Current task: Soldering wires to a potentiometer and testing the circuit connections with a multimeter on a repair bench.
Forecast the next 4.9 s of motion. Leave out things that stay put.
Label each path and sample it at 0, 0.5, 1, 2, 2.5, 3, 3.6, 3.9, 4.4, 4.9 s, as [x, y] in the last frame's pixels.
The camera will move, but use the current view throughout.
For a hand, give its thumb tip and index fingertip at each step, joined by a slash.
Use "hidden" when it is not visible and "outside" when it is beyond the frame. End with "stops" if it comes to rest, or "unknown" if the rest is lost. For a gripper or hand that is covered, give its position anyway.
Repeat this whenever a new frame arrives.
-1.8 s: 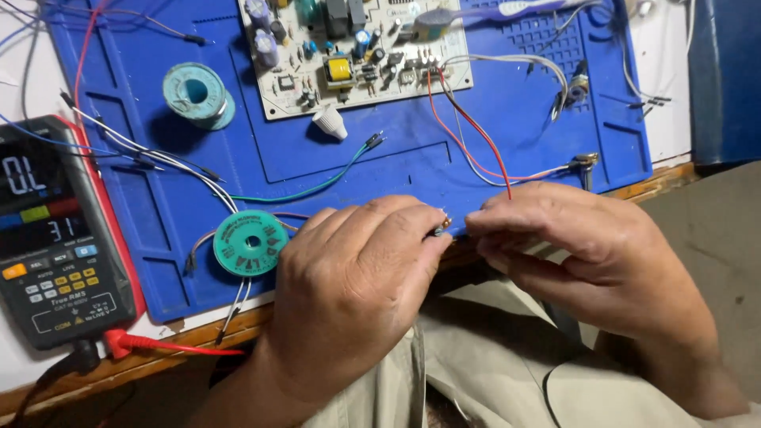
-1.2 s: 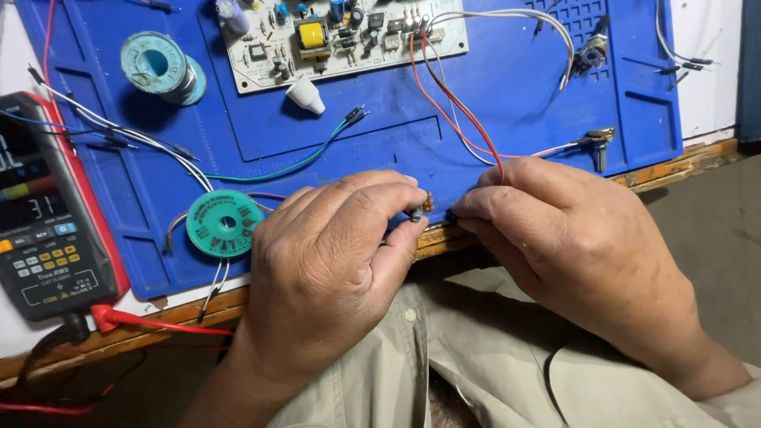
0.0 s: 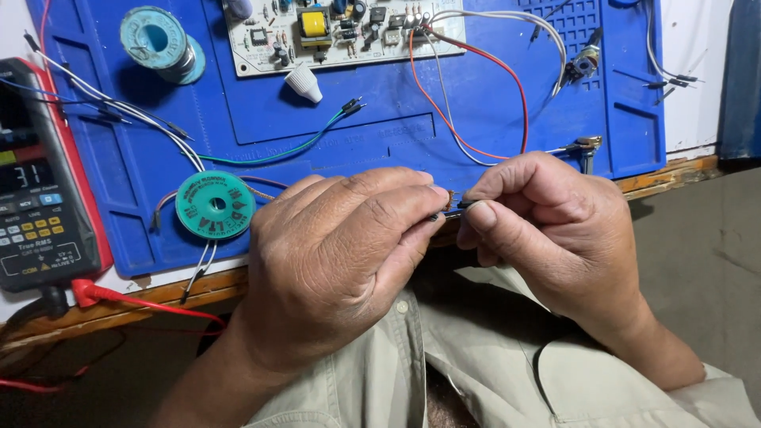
small metal potentiometer: [445, 204] [401, 187] [402, 180] stops
red jumper lead with black connectors: [523, 101] [547, 79] [560, 68] stops
red multimeter probe: hidden hidden outside outside outside outside [331, 416] [256, 335] [332, 299] [311, 226]
black multimeter probe: hidden hidden outside outside outside outside [419, 339] [564, 305] [540, 265] [530, 267]
left hand: [437, 209]/[437, 200] [377, 184]/[406, 155] [220, 292]/[193, 259] outside outside outside outside/[388, 335] [298, 322]/[261, 251] [363, 282]/[360, 234] [305, 198]/[301, 167]
right hand: [475, 206]/[477, 212] [493, 182]/[493, 163] [477, 255]/[467, 234] unknown

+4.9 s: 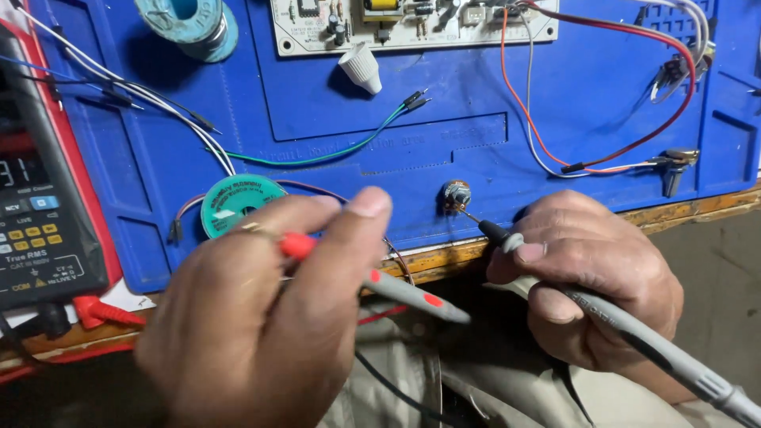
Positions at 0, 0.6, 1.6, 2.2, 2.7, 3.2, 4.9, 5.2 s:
small metal potentiometer: [455, 196] [455, 196] [455, 196] [455, 196] [455, 196] [455, 196] [455, 196] [473, 194]
red jumper lead with black connectors: [691, 71] [691, 71] [691, 71] [691, 71] [691, 71] [691, 71] [691, 71] [714, 61]
red multimeter probe: [375, 281] [393, 367] [390, 337] [395, 362] [427, 311] [428, 315] hidden hidden
black multimeter probe: [618, 321] [618, 325] [619, 325] [620, 314] [553, 188] [553, 191] hidden hidden
left hand: [350, 224]/[351, 189] [460, 283]/[445, 258] [445, 261]/[446, 234] [448, 284]/[443, 246] [449, 253]/[445, 245] [440, 258]/[447, 241] [207, 296]/[208, 233] [437, 198]/[497, 159]
right hand: [549, 303]/[520, 256] [541, 300]/[518, 259] [540, 295]/[519, 257] [545, 289]/[518, 252] [558, 209]/[539, 212] [561, 211]/[534, 213] [610, 147]/[623, 105] [600, 169]/[606, 162]

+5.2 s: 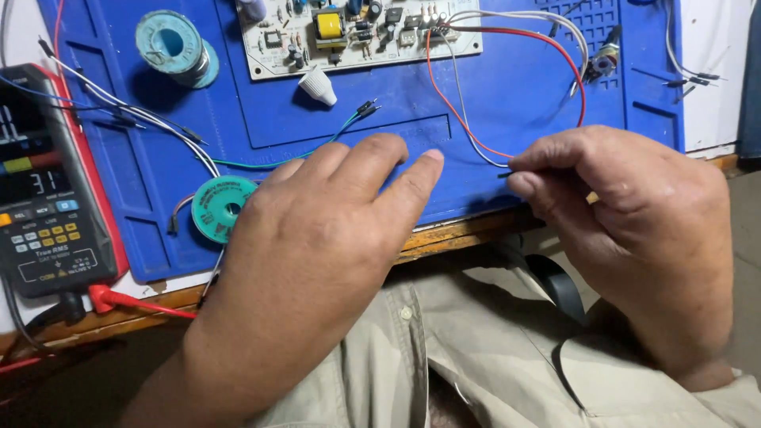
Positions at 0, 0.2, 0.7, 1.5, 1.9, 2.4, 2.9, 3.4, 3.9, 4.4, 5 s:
small metal potentiometer: [415, 198] [421, 197] [443, 193] [447, 200] [450, 204] [450, 206] [456, 210] [449, 203] stops
red jumper lead with black connectors: [580, 83] [530, 86] [532, 70] [530, 73] [531, 76] [530, 81] [532, 85] [534, 88] [535, 88] stops
left hand: [375, 206]/[418, 171] [386, 189]/[399, 191] [439, 196]/[431, 192] [445, 199]/[434, 200] [449, 208]/[438, 204] [448, 207]/[438, 207] [450, 217]/[443, 208] [447, 210]/[440, 200] [449, 210]/[440, 198] [456, 213]/[442, 201] [454, 212]/[439, 205]
right hand: [515, 175]/[519, 169] [466, 207]/[470, 210] [476, 188]/[474, 201] [477, 189]/[478, 206] [479, 192]/[480, 206] [475, 200]/[477, 210] [476, 210]/[470, 210] [478, 208]/[481, 212] [480, 203]/[484, 209] [478, 205]/[487, 212] [491, 200]/[496, 197]

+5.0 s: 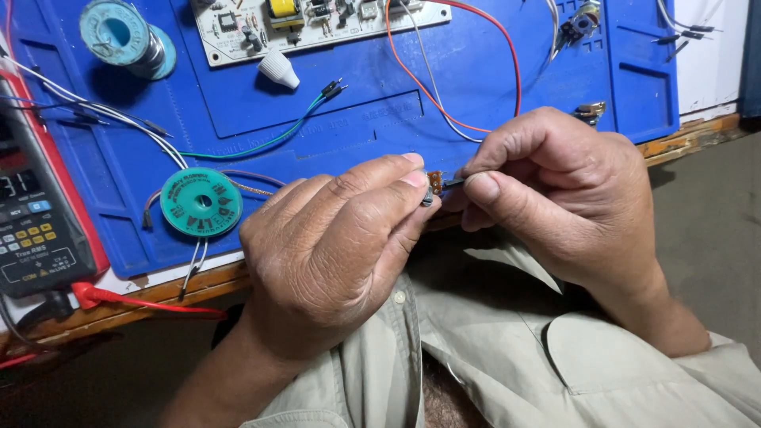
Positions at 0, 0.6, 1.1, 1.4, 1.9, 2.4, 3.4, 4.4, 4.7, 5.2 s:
small metal potentiometer: [433, 187] [441, 190] [447, 192] [457, 192] [455, 191] [451, 197] [433, 177] [492, 98] stops
red jumper lead with black connectors: [516, 59] [511, 63] [506, 61] [508, 62] [509, 60] [502, 65] [521, 47] outside stops
green desoldering wick reel: [200, 202] [200, 202] [200, 202] [200, 202] [200, 202] [200, 202] [200, 202] [200, 202] [176, 209] [139, 221]
left hand: [430, 195]/[414, 189] [436, 199]/[419, 191] [441, 204]/[428, 195] [450, 202]/[438, 198] [456, 203]/[442, 199] [452, 206]/[437, 197] [439, 190]/[422, 175] [430, 209]/[422, 189] [268, 148]/[256, 122] [203, 181]/[202, 166]
right hand: [473, 181]/[479, 177] [469, 180]/[472, 185] [468, 181]/[476, 188] [477, 179]/[485, 188] [481, 182]/[486, 188] [475, 188]/[481, 201] [479, 188]/[481, 158] [696, 75]/[715, 44] [642, 151]/[652, 124] [642, 123]/[639, 110]

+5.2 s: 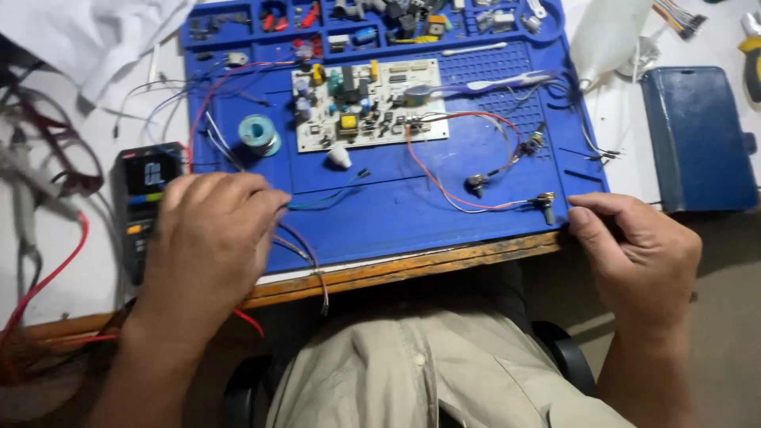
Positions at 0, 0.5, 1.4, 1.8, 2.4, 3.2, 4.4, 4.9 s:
white circuit board: [370, 106] [370, 106] [370, 106] [370, 106] [364, 111] [359, 127] stops
purple and white toothbrush: [478, 87] [478, 87] [478, 87] [478, 87] [478, 87] [481, 96] [510, 67] [510, 67]
light blue solder spool: [259, 134] [259, 134] [259, 134] hidden hidden [264, 152] [181, 125] [181, 125]
green desoldering wick reel: [230, 237] [204, 243] [195, 245] stops
left hand: [279, 215]/[282, 205] [208, 228]/[220, 233] [236, 206]/[219, 200] [309, 120]/[284, 111] [305, 131]/[286, 119] [296, 200]/[258, 170] [276, 189]/[248, 174] [298, 180]/[264, 179]
right hand: [579, 205]/[576, 197] [586, 207]/[586, 197] [594, 201]/[595, 191] [604, 201]/[606, 192] [615, 206]/[615, 196] [542, 104]/[535, 79] [605, 102]/[618, 59] [543, 280]/[521, 266]

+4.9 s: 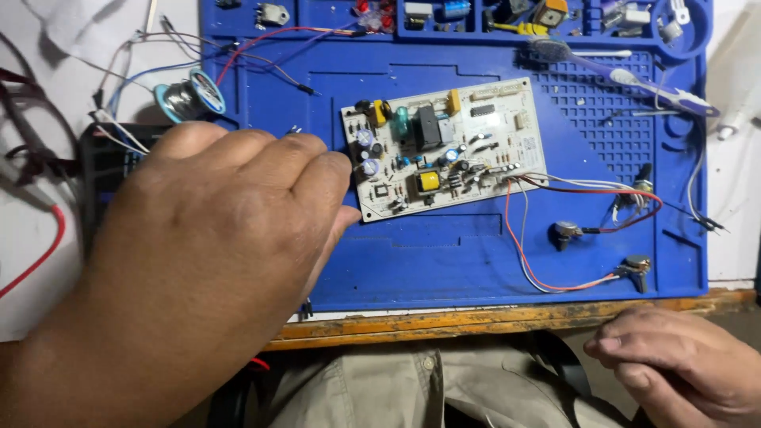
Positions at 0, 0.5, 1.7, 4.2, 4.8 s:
white circuit board: [444, 150] [436, 146] [441, 198] [464, 191] [467, 192]
left hand: [350, 212]/[309, 213] [372, 197]/[325, 159] [445, 281]/[383, 284] [415, 255]/[425, 269] [425, 267]/[431, 274]
right hand: [630, 367]/[602, 342] [634, 345]/[613, 321] [656, 358]/[640, 314] unknown

